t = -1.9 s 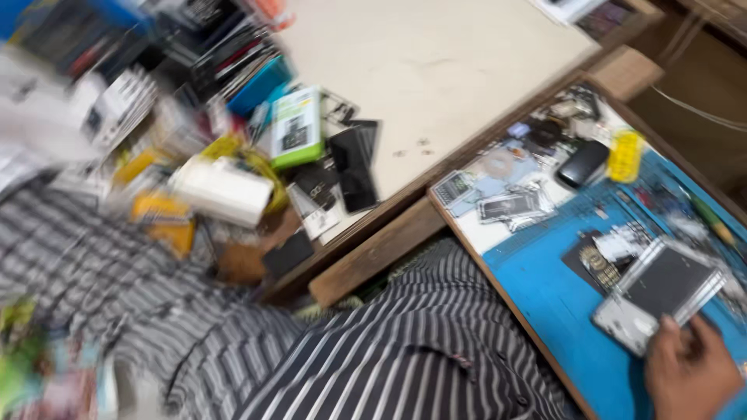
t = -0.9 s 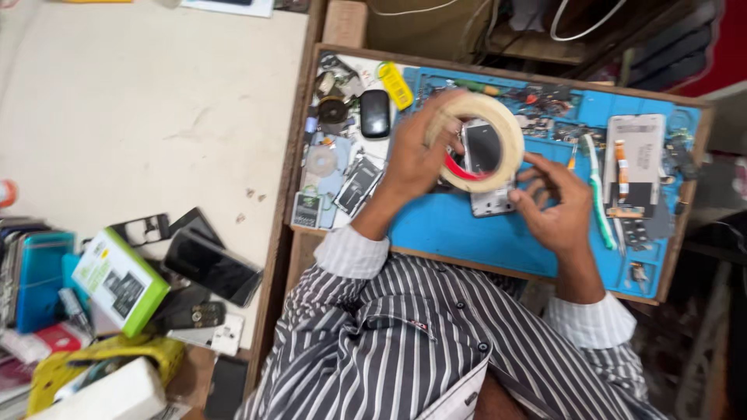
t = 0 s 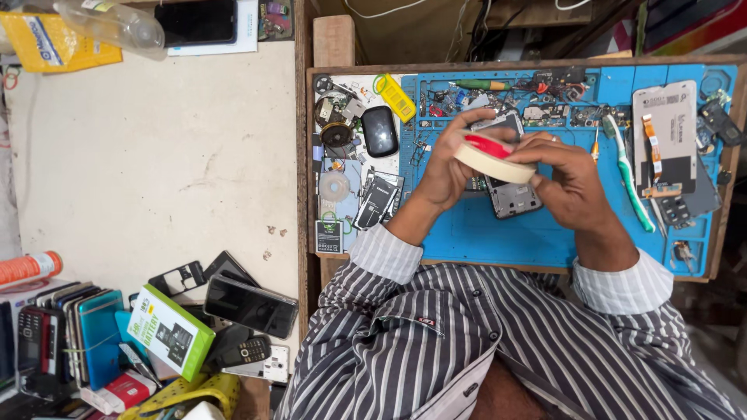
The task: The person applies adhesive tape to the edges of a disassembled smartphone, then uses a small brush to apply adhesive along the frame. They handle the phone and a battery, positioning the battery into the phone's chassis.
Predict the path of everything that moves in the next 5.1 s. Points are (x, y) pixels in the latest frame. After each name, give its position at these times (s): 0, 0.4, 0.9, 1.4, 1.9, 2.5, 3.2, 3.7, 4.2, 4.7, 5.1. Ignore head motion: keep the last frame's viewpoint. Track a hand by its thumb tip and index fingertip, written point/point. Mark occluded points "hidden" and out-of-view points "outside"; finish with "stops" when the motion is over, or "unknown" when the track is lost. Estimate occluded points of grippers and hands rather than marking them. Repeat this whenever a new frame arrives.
roll of masking tape with red core: (495, 159) (517, 150) (494, 161) (498, 157) (515, 150) (504, 154) (507, 153) (507, 153) (505, 157) (534, 135) (555, 134)
left hand: (450, 131)/(491, 111) (470, 163)/(500, 95) (463, 160)/(513, 125) (458, 148)/(510, 124) (449, 138)/(526, 143) (447, 136)/(527, 147) (478, 159)/(499, 128) (475, 157)/(497, 141) (479, 159)/(500, 137) (485, 157)/(477, 110) (518, 164)/(521, 148)
right hand: (534, 181)/(512, 158) (552, 177)/(537, 152) (533, 201)/(507, 174) (535, 195)/(513, 168) (554, 172)/(540, 155) (552, 181)/(527, 159) (530, 188)/(521, 165) (525, 186)/(523, 164) (526, 187)/(522, 170) (524, 180)/(534, 147) (511, 178)/(537, 145)

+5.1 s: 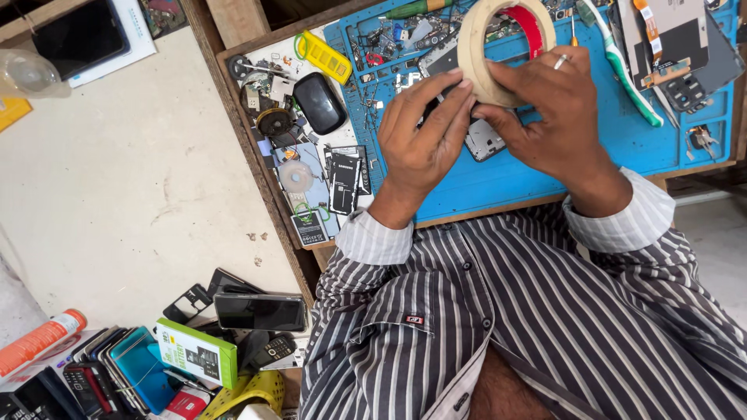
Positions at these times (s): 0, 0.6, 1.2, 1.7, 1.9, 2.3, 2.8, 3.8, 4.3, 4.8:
roll of masking tape with red core: (507, 47) (496, 62) (506, 66) (483, 80) (488, 79) (482, 85) (487, 79) (496, 97) (462, 86) (460, 82)
left hand: (471, 100)/(467, 82) (470, 108)/(463, 92) (472, 105)/(461, 101) (479, 125)/(480, 86) (467, 125)/(476, 89) (445, 113)/(460, 93) (460, 119)/(463, 98) (470, 139)/(472, 104) (494, 136)/(477, 107) (499, 129)/(484, 100)
right hand: (468, 116)/(489, 67) (481, 117)/(489, 76) (488, 121)/(483, 77) (492, 131)/(478, 102) (495, 128)/(479, 103) (491, 132)/(470, 111) (496, 124)/(479, 103) (537, 109)/(512, 98) (510, 98)/(513, 86) (516, 86)/(524, 90)

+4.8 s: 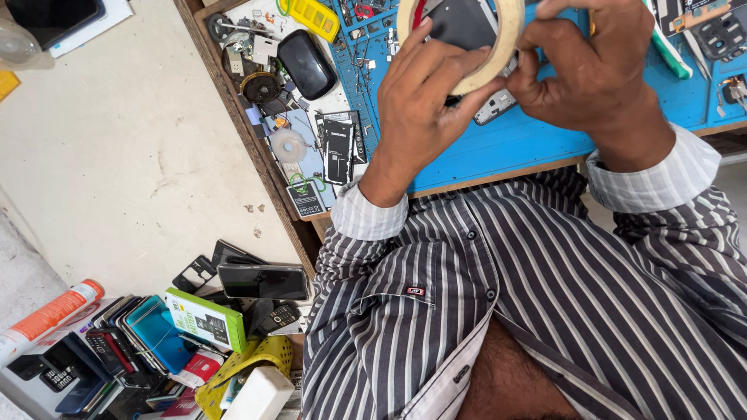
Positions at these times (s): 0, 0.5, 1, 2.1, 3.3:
roll of masking tape with red core: (461, 33) (440, 26) (450, 32) (459, 19) (456, 35)
small strip of masking tape: hidden hidden hidden (504, 47) (482, 74)
left hand: (507, 87)/(488, 53) (491, 69)/(464, 34) (501, 80)/(478, 41) (493, 74)/(480, 18) (445, 74)/(457, 48)
right hand: (527, 33)/(537, 38) (509, 69)/(528, 26) (518, 56)/(526, 22) (536, 35)/(538, 37) (491, 81)/(509, 66)

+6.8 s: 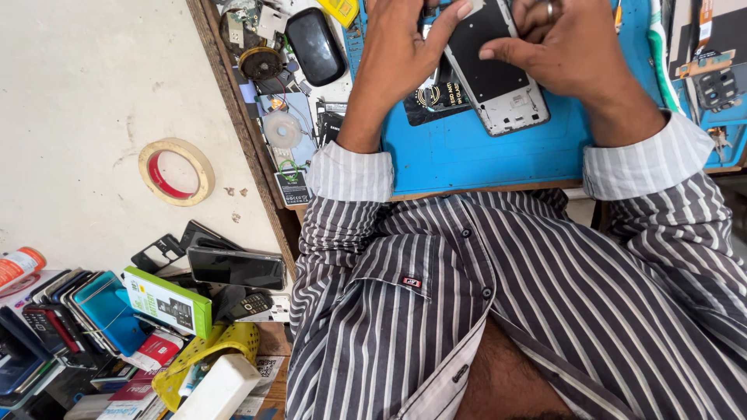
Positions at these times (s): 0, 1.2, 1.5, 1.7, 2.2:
right hand: (496, 52)/(522, 31) (496, 46)/(505, 19) (494, 50)/(506, 23) (492, 51)/(504, 23) (491, 55)/(497, 18)

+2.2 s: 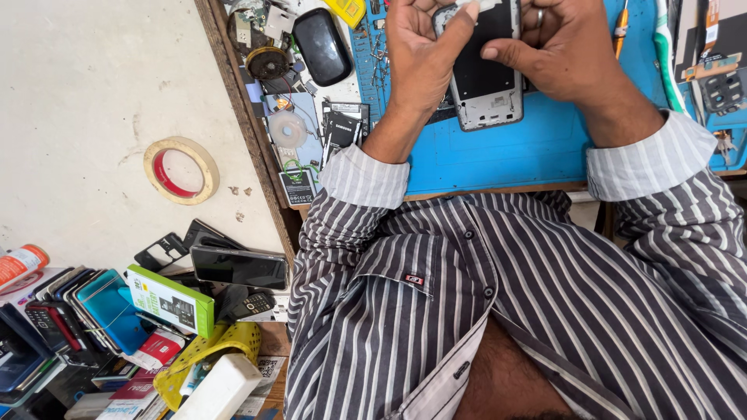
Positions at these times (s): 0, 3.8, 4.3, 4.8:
silver smartphone chassis with black panel: (481, 56) (490, 60) (496, 65) (500, 63)
small strip of masking tape: (484, 5) hidden hidden (501, 13)
left hand: (469, 12)/outside (488, 19)/outside (490, 21)/outside (499, 27)/outside

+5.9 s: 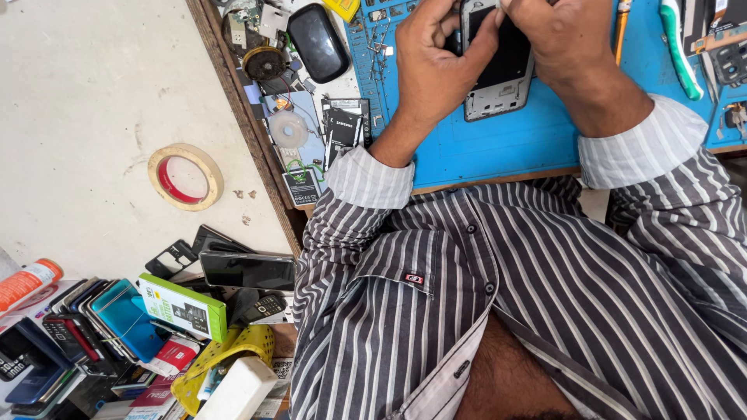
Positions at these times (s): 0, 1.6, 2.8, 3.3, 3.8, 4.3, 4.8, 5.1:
small strip of masking tape: (498, 5) (496, 5) (495, 47) hidden hidden hidden hidden hidden
left hand: (498, 19)/outside (497, 18)/outside (477, 10)/outside (475, 14)/outside (461, 7)/outside (469, 10)/outside stops
right hand: outside/(510, 17) outside/(506, 15) (517, 26)/(526, 30) unknown

